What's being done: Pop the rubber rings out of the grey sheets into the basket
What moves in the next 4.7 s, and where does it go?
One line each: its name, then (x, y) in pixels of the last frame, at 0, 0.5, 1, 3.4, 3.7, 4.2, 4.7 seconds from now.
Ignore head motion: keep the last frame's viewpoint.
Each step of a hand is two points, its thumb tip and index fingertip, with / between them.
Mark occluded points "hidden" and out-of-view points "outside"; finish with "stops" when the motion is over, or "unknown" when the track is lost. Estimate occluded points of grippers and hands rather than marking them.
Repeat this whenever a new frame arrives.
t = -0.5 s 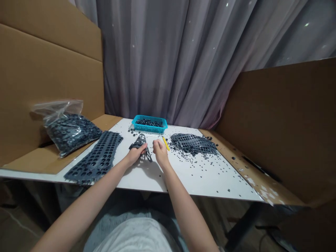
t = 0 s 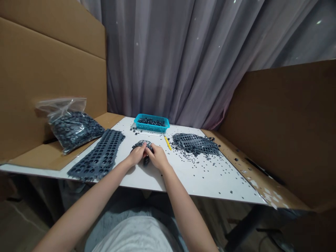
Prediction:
grey perforated rubber sheet: (144, 149) (142, 144) (139, 128) (147, 151) (148, 146) (144, 141) (144, 153)
left hand: (147, 143)/(144, 157) (142, 136)/(142, 146) (147, 127)/(146, 127) unknown
right hand: (146, 149)/(148, 152) (161, 138)/(163, 146) unknown

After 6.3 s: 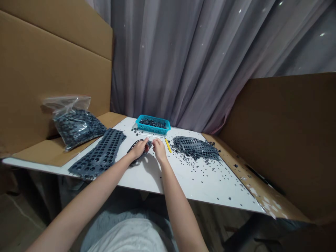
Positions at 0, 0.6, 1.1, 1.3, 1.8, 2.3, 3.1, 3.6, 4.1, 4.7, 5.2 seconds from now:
grey perforated rubber sheet: (142, 150) (145, 154) (147, 154) (141, 157) (141, 157) (148, 153) (161, 132) (190, 148) (193, 150) (194, 144) (209, 122)
handful of black rubber rings: hidden hidden hidden hidden hidden hidden (183, 162) (201, 174) (215, 165) (214, 164) (213, 167)
left hand: (149, 139)/(147, 149) (151, 136)/(144, 146) (144, 131)/(144, 141) (148, 135)/(144, 144) (148, 138)/(145, 148) (151, 137)/(147, 146) (179, 122)/(172, 128) (188, 150)/(191, 144) (195, 144)/(199, 144) (201, 125)/(202, 129) (215, 109)/(214, 110)

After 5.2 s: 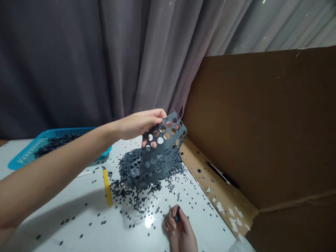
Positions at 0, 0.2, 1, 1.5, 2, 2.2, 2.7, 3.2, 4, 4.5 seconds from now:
grey perforated rubber sheet: (160, 150) (147, 172) (155, 164) (156, 161) (154, 168) stops
handful of black rubber rings: (177, 216) (174, 214) (144, 185) (139, 181) hidden hidden hidden hidden hidden hidden
left hand: (166, 124)/(165, 125) (168, 138)/(168, 140) (158, 155)/(164, 148) (164, 159)/(167, 150) outside outside unknown
right hand: (180, 207)/(174, 217) (177, 206)/(172, 210) (152, 169)/(138, 163) (146, 164)/(133, 159) unknown

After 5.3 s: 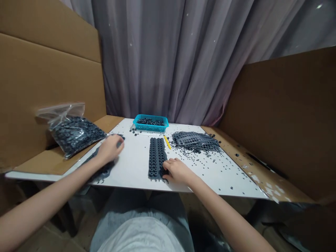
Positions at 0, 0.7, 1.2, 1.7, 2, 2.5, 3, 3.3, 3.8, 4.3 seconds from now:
grey perforated rubber sheet: (158, 158) (151, 145) (149, 137) (149, 142) (147, 140) (148, 142) (148, 143) (148, 144) (149, 144) (148, 141)
left hand: (124, 145)/(123, 144) (152, 137)/(149, 146) (149, 129)/(147, 138) (151, 138)/(146, 145) (145, 133)/(142, 143) (146, 136)/(148, 143) (147, 137)/(147, 144) (149, 139)/(149, 145) (149, 140)/(145, 149) (145, 134)/(144, 144)
right hand: (164, 177)/(166, 171) (152, 144)/(154, 147) (148, 134)/(151, 140) (146, 139)/(148, 145) (155, 135)/(157, 142) (162, 131)/(159, 139) (157, 134)/(157, 140) (149, 143)/(150, 145) (146, 145)/(149, 150) (163, 133)/(163, 141)

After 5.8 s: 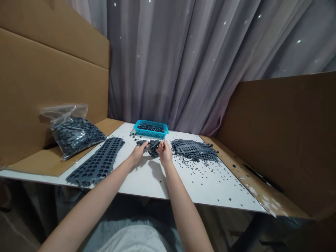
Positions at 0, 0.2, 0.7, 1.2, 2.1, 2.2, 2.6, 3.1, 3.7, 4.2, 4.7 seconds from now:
left hand: (149, 141)/(147, 148) (150, 145)/(149, 150) (151, 146)/(147, 154) (148, 141)/(142, 150) (151, 146)/(147, 153) (151, 144)/(148, 150) (148, 141)/(145, 148) (152, 148)/(148, 154) (146, 140)/(144, 146) (146, 142)/(145, 145) (145, 143)/(144, 146)
right hand: (165, 139)/(164, 148) (155, 145)/(158, 152) (148, 149)/(149, 155) (166, 139)/(166, 148) (151, 148)/(154, 154) (153, 145)/(155, 152) (168, 141)/(168, 148) (151, 148)/(153, 155) (163, 141)/(164, 149) (164, 145)/(165, 148) (167, 147)/(168, 146)

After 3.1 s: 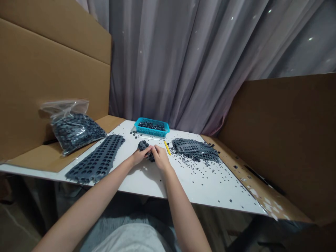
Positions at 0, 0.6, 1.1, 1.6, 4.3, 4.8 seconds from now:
left hand: (152, 146)/(149, 152) (146, 138)/(145, 145) (146, 141)/(145, 143) (145, 141)/(145, 144) (159, 154)/(157, 152) (161, 156)/(159, 150)
right hand: (152, 147)/(153, 154) (164, 140)/(165, 148) (165, 144)/(166, 147) (167, 146)/(168, 144) (159, 143)/(159, 144) (165, 145)/(165, 145)

